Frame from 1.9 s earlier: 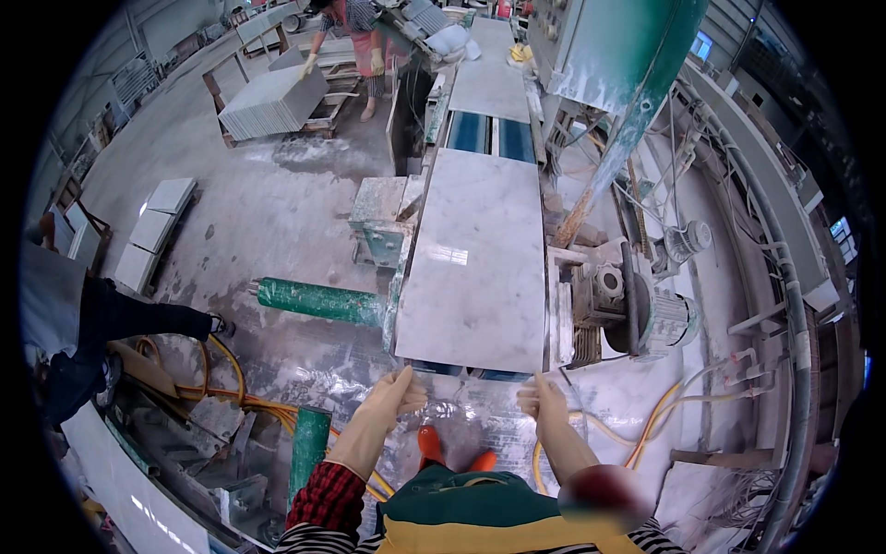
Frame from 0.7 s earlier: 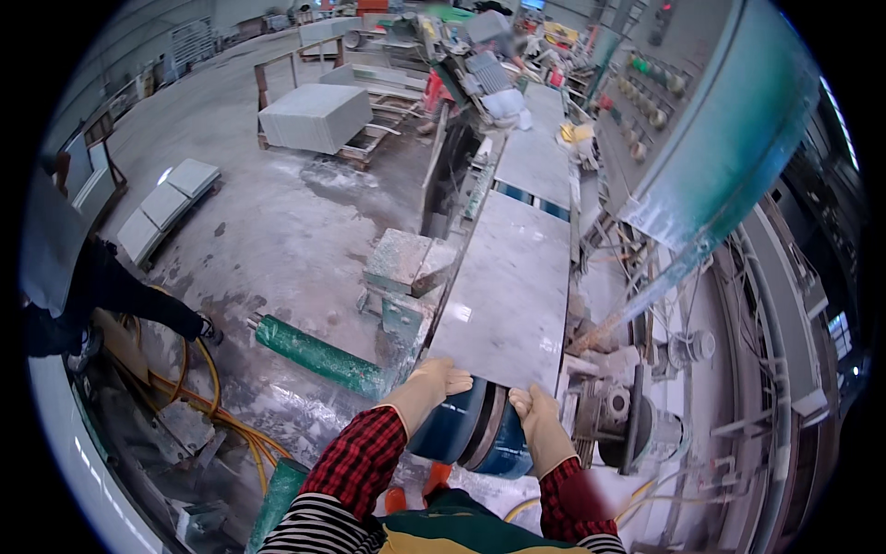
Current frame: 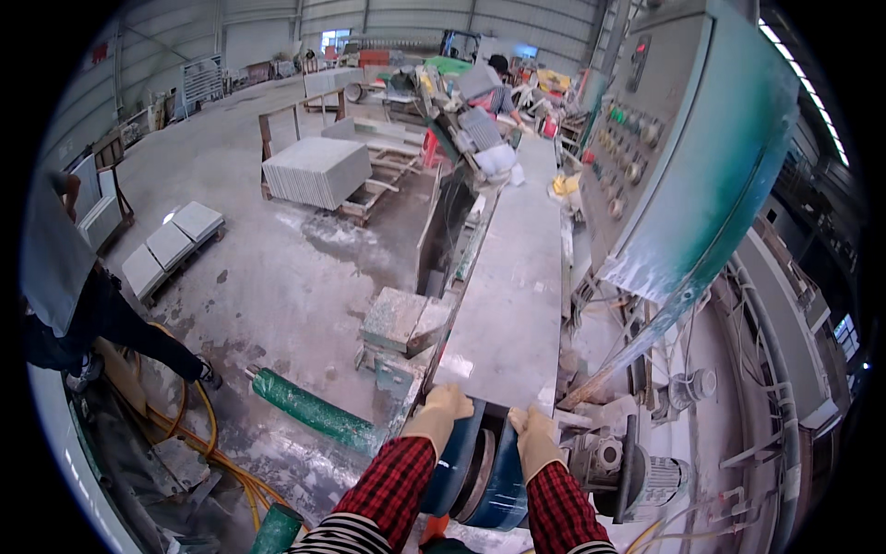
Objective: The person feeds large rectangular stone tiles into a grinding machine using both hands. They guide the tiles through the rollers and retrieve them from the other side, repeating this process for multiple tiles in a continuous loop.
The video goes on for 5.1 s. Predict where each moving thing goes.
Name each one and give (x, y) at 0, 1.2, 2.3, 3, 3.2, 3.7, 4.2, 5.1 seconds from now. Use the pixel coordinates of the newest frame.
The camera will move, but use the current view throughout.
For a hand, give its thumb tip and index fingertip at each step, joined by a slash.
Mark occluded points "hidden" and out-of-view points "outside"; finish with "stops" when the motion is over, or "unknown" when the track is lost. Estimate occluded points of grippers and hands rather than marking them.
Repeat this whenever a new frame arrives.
left hand: (465, 391)/(473, 402) outside unknown
right hand: (533, 401)/(524, 403) (514, 449)/(501, 448) outside outside outside outside outside outside

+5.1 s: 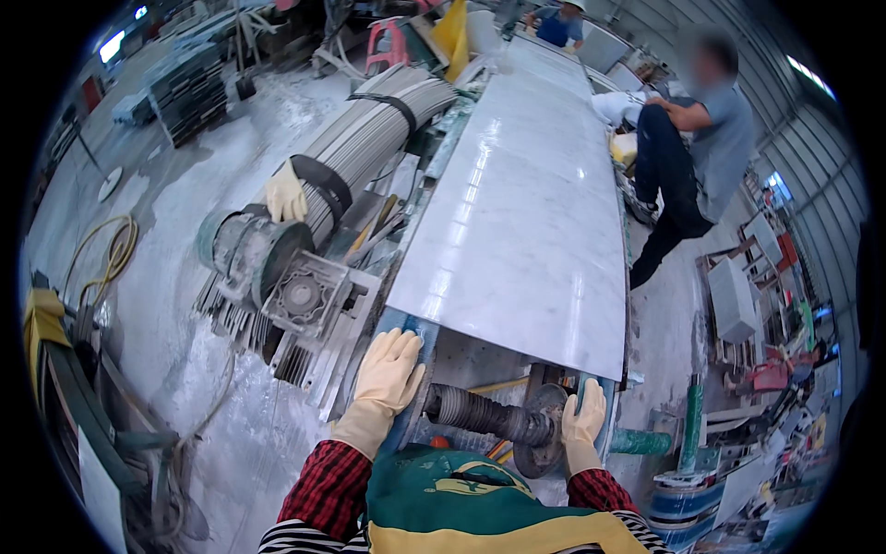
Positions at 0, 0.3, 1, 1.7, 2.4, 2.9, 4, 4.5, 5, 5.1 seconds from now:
white marble tile: (512, 299) (512, 299) (518, 280) (509, 232) (507, 246) (565, 297) (489, 277) (509, 284) (556, 305) (554, 305)
left hand: (423, 366)/(420, 340) (422, 366)/(417, 339) (418, 369)/(415, 346) (419, 379)/(413, 376) (416, 389)/(414, 378) (507, 320)/(537, 286) (421, 276)/(462, 258) (446, 283)/(486, 264) (448, 290)/(485, 271) (453, 291)/(490, 274)
right hand: (575, 398)/(592, 381) (533, 366)/(552, 333) (546, 339)/(546, 304) (601, 320)/(578, 279) (592, 328)/(573, 293) (539, 324)/(536, 311) (562, 423)/(565, 422) (636, 385)/(643, 375) (620, 323)/(625, 310) (615, 320)/(619, 308)

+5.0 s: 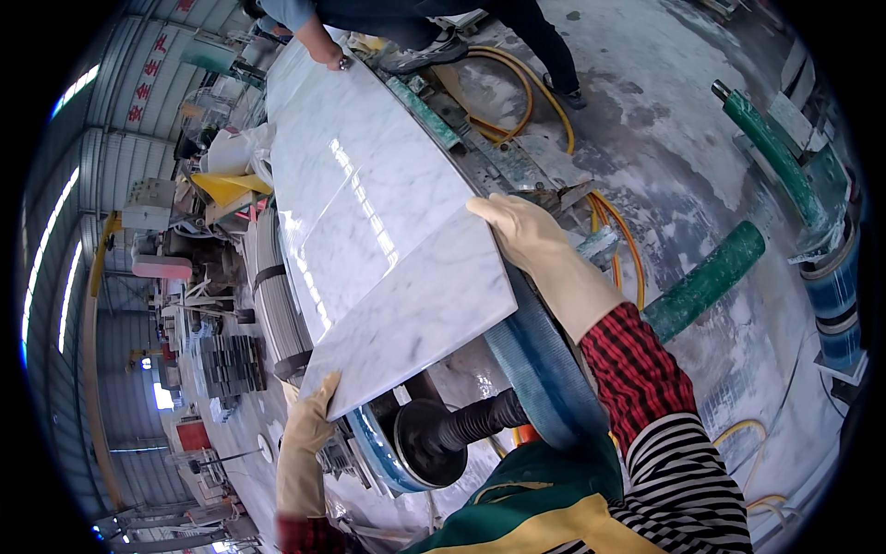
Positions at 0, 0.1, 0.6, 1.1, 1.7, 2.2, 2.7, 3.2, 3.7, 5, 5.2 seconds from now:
white marble tile: (413, 312) (412, 312) (415, 326) (426, 338) (455, 467) (446, 467) (463, 462) (464, 475) (470, 472) (487, 470) (488, 452)
left hand: (326, 419)/(336, 375) (327, 418)/(338, 375) (338, 416)/(346, 380) (389, 412)/(391, 385) (376, 501)/(385, 486) (431, 485)/(438, 466) (444, 493)/(451, 477) (450, 498)/(459, 486) (455, 505)/(453, 493) (516, 513)/(510, 500) (508, 527)/(478, 517)
right hand: (499, 223)/(480, 214) (497, 221)/(480, 212) (543, 327)/(527, 295) (479, 363)/(483, 353) (494, 511)/(500, 490) (484, 525)/(467, 494) (626, 409)/(611, 385) (508, 499)/(468, 487) (504, 324)/(490, 324) (590, 471)/(580, 471) (612, 453)/(608, 455)

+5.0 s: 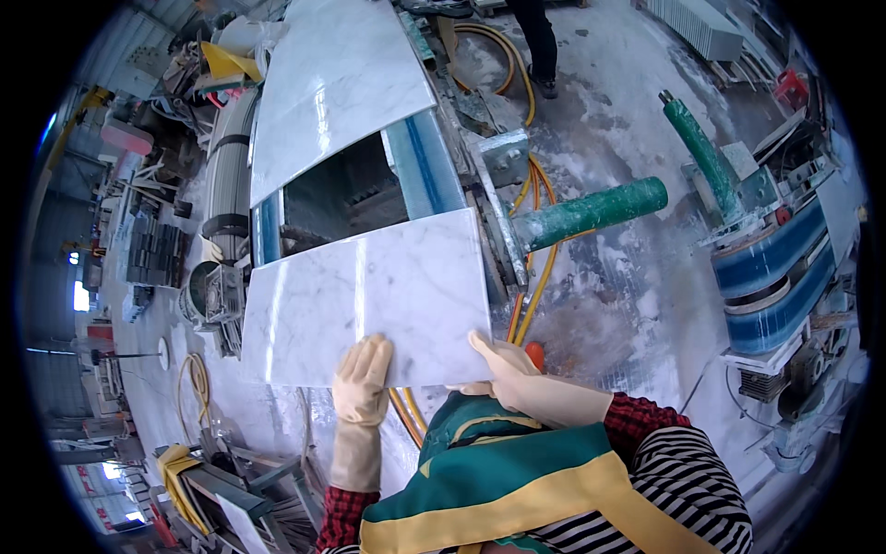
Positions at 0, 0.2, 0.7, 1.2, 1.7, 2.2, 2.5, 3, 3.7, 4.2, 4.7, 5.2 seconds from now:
white marble tile: (371, 302) (377, 307) (381, 312) (372, 325) (618, 151) (760, 283) (760, 288) (768, 280) (768, 278) (809, 264) (815, 253) (823, 245)
left hand: (389, 367)/(386, 343) (378, 398)/(350, 386) (385, 371)/(413, 363) (422, 374)/(407, 358) (525, 210)/(520, 199) (736, 231)/(733, 228) (748, 230)/(745, 229) (750, 232)/(747, 220) (703, 262)/(701, 271) (745, 289)/(764, 272) (771, 285)/(785, 275) (783, 274)/(795, 266)
right hand: (472, 330)/(461, 344) (496, 337)/(493, 351) (453, 268)/(472, 260) (382, 310)/(415, 295) (687, 289)/(674, 291) (760, 348)/(745, 350) (764, 341)/(749, 345) (770, 341)/(753, 340) (721, 370)/(714, 366) (767, 324)/(777, 322) (778, 299)/(789, 293) (786, 290)/(797, 282)

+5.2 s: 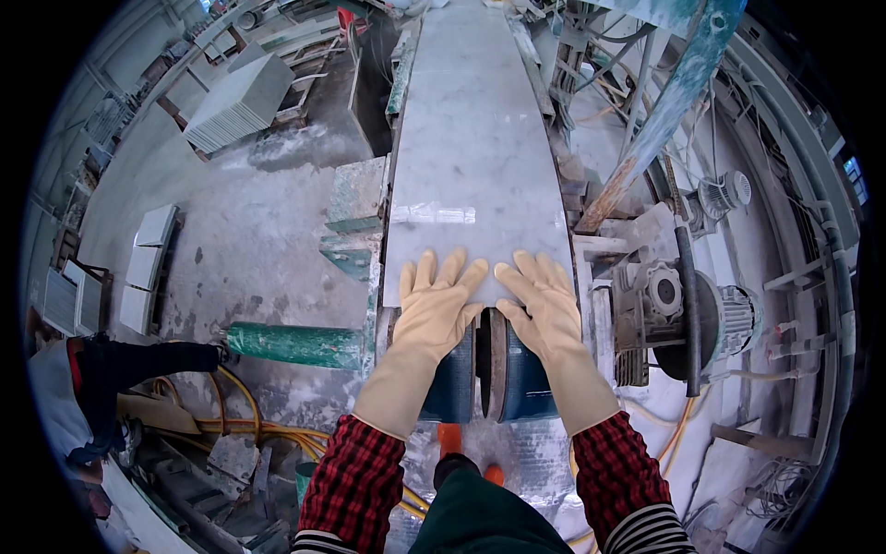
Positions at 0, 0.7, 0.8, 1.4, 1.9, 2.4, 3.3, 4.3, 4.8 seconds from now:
white marble tile: (475, 163) (448, 201) (446, 202) (453, 198) (460, 204) (449, 190) (445, 173) (460, 163) (461, 133)
left hand: (479, 306)/(479, 263) (445, 370)/(450, 347) (448, 370)/(451, 348) (435, 362)/(442, 341) (436, 354)/(443, 337) (444, 347)/(447, 327) (446, 333)/(444, 317) (441, 312)/(444, 297) (439, 306)/(445, 291)
right hand: (506, 305)/(505, 272) (523, 265)/(519, 249) (484, 252)/(482, 237) (472, 224)/(475, 219) (559, 216)/(563, 214) (559, 213)/(563, 210) (441, 200)/(442, 192) (570, 195)/(575, 194) (549, 319)/(545, 301)

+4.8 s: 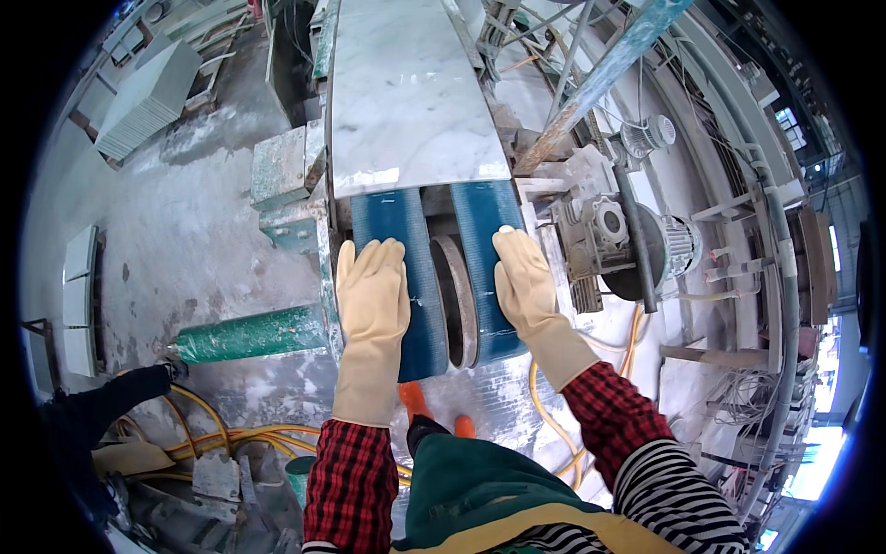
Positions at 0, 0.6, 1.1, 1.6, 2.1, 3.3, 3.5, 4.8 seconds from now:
left hand: (397, 264)/(401, 248) (396, 253)/(398, 239) (351, 374)/(352, 360) (332, 542)/(320, 537) outside/(347, 548) outside outside outside
right hand: (507, 260)/(502, 243) (505, 254)/(501, 239) (497, 241)/(493, 228) (366, 481)/(335, 448) (249, 468)/(253, 438) (305, 439)/(297, 429) (324, 483)/(317, 478) outside

